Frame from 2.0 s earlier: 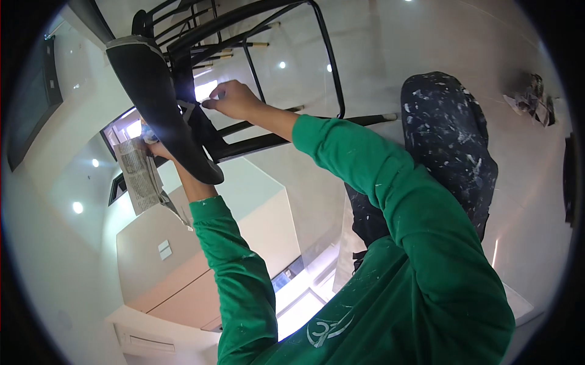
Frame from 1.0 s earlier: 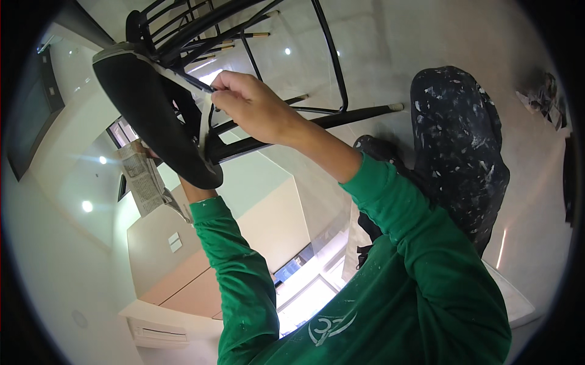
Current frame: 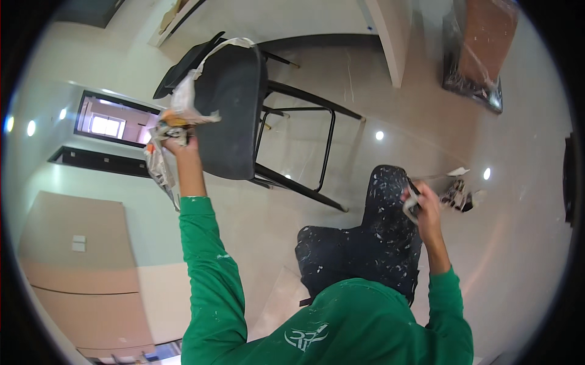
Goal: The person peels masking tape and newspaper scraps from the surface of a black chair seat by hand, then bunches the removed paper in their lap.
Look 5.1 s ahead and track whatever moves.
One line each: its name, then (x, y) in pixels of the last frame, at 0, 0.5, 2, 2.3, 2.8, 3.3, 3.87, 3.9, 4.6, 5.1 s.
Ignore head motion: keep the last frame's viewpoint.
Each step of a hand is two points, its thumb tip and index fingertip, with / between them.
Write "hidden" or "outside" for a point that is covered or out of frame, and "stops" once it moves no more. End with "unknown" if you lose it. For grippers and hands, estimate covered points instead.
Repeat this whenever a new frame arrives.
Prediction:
crumpled newspaper with masking tape: (172, 135) (307, 259) (364, 267) (357, 254) (374, 259) (345, 252) (467, 211) (470, 213) (444, 228) (394, 289)
left hand: (159, 125)/(167, 113) (312, 214)/(309, 197) (362, 263)/(361, 250) (338, 244)/(350, 235) (340, 228)/(360, 226) (356, 231)/(364, 224) (350, 228)/(354, 217) (345, 227)/(348, 216) (312, 185)/(298, 183) (241, 176)/(230, 179)
right hand: (421, 196)/(410, 194) (356, 242)/(352, 231) (345, 309)/(349, 246) (348, 259)/(354, 243) (378, 236)/(376, 223) (344, 260)/(345, 231) (475, 195)/(485, 194) (478, 198)/(489, 197) (452, 201)/(461, 195) (306, 111)/(276, 92)

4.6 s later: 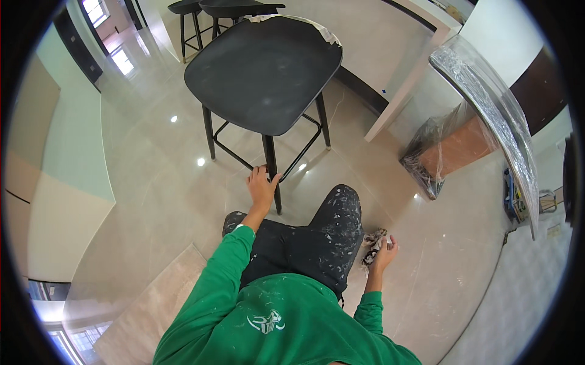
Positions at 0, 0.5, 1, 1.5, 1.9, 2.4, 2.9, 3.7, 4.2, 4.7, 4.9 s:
black bar stool: (265, 87) (265, 87) (271, 83) (285, 89) (293, 106) (288, 97) (277, 98) (251, 98) stops
newspaper sheet edged with masking tape: (320, 30) (320, 30) (320, 30) (320, 30) (320, 30) (320, 30) (320, 30) (297, 130) (292, 135) (290, 145) (290, 147)
left hand: (281, 175)/(268, 167) (240, 129)/(218, 126) (244, 103)/(241, 103) (223, 86)/(226, 92) (261, 127)/(258, 120) (198, 92)/(209, 97) (258, 133)/(249, 142) (280, 135)/(281, 138) (261, 143)/(261, 142) (256, 149)/(251, 148) (254, 149)/(254, 146)
right hand: (384, 237)/(390, 235) (345, 116)/(344, 90) (327, 97)/(330, 92) (279, 138)/(287, 133) (322, 149)/(337, 140) (230, 155)/(242, 153) (309, 109)/(320, 117) (299, 128)/(304, 131) (293, 141)/(293, 136) (289, 150)/(283, 144) (292, 151)/(282, 145)

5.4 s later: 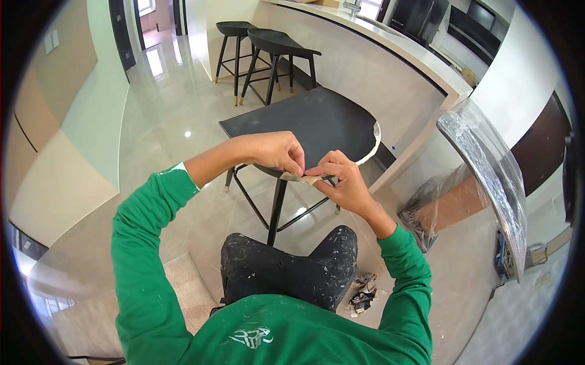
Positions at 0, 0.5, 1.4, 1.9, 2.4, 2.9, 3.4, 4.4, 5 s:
left hand: (300, 176)/(296, 176) (295, 177)/(290, 176) (295, 175)/(291, 176) (294, 182)/(292, 176) (291, 196)/(289, 192) (280, 174)/(282, 168) (283, 176)/(279, 176) (282, 178)/(276, 172) (277, 195)/(277, 193)
right hand: (315, 184)/(309, 174) (315, 185)/(308, 175) (316, 184)/(309, 174) (318, 185)/(310, 174) (321, 189)/(316, 185) (316, 185)/(319, 173) (314, 185)/(315, 171) (313, 185)/(315, 170) (317, 204)/(327, 190)

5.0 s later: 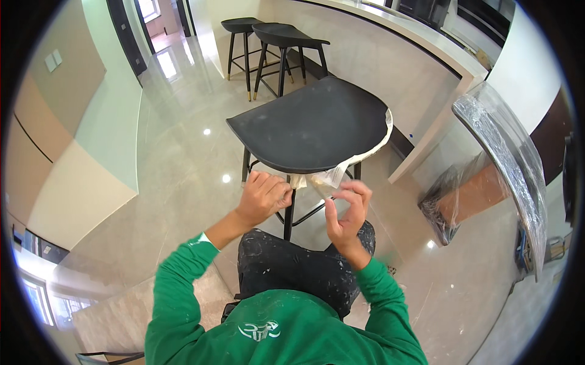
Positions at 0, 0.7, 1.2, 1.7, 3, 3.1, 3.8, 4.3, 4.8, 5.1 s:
black bar stool: (311, 130) (311, 130) (311, 130) (311, 130) (311, 130) (311, 130) (311, 130) (299, 129) (310, 125) (309, 124)
newspaper sheet edged with masking tape: (334, 173) (331, 178) (335, 181) (336, 180) (339, 181) (345, 181) (384, 141) (372, 136) (306, 148) (306, 148)
left hand: (286, 190)/(286, 188) (284, 194)/(287, 194) (314, 191)/(313, 192) (306, 179)/(316, 176) (312, 225)/(306, 215) (320, 198)/(315, 187) (372, 149)/(362, 142) (356, 157)/(365, 139) (306, 127)/(305, 117) (291, 112)/(290, 111)
right hand: (326, 198)/(336, 184) (303, 185)/(303, 187) (319, 200)/(320, 200) (360, 193)/(365, 179) (365, 164)/(367, 161) (367, 165)/(369, 163) (392, 112)/(385, 113) (394, 119)/(394, 120) (375, 139)/(383, 140) (360, 129)/(375, 140)

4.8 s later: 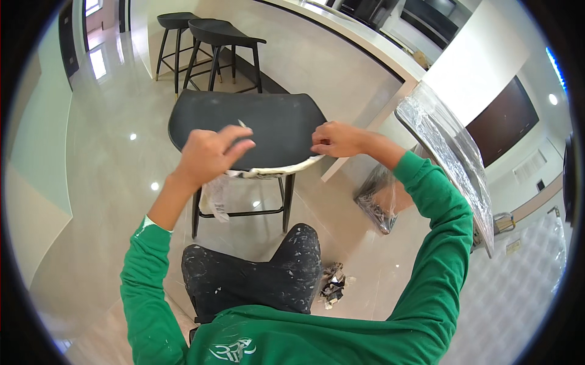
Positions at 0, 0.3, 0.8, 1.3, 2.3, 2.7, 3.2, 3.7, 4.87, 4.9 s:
left hand: (248, 142)/(247, 131) (229, 124)/(228, 122) (228, 124)/(226, 122) (232, 124)/(229, 122) (234, 129)/(224, 129) (238, 130)/(228, 129) (237, 131)/(227, 128) (236, 127)/(226, 127) (240, 131)/(228, 128) (239, 132)/(227, 129)
right hand: (318, 148)/(325, 148) (303, 138)/(317, 148) (302, 133)/(317, 147) (299, 137)/(325, 149) (305, 158)/(303, 156) (302, 174)/(304, 167) (278, 161)/(280, 164) (288, 171)/(290, 168) (271, 160)/(273, 157) (269, 158)/(272, 155)

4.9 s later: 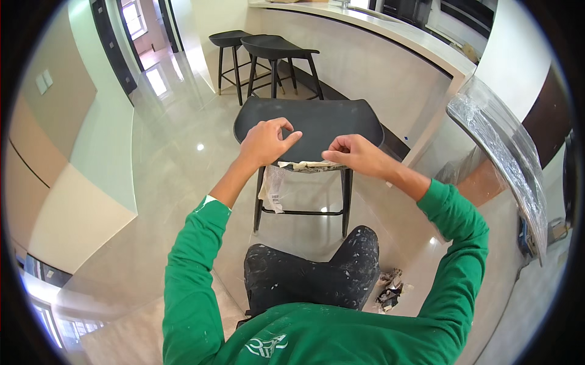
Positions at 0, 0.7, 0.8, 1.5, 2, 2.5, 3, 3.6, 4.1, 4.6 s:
newspaper sheet edged with masking tape: (302, 168) (302, 175) (308, 185) (298, 177) (295, 170) (308, 181) (286, 204) (291, 272) (284, 261) (307, 257)
left hand: (297, 135)/(286, 133) (295, 133)/(284, 133) (296, 132)/(287, 132) (259, 181)/(246, 174) (278, 164)/(263, 159) (296, 175)/(291, 172) (281, 205)/(278, 200) (287, 269)/(288, 262) (267, 258)/(259, 258) (284, 255)/(278, 253)
right hand: (325, 157)/(328, 155) (323, 177)/(322, 174) (326, 201)/(324, 197) (312, 195)/(321, 189) (317, 195)/(329, 182) (359, 165)/(361, 161) (306, 218)/(306, 214) (319, 206)/(329, 195) (349, 187)/(340, 187) (348, 257)/(341, 259)

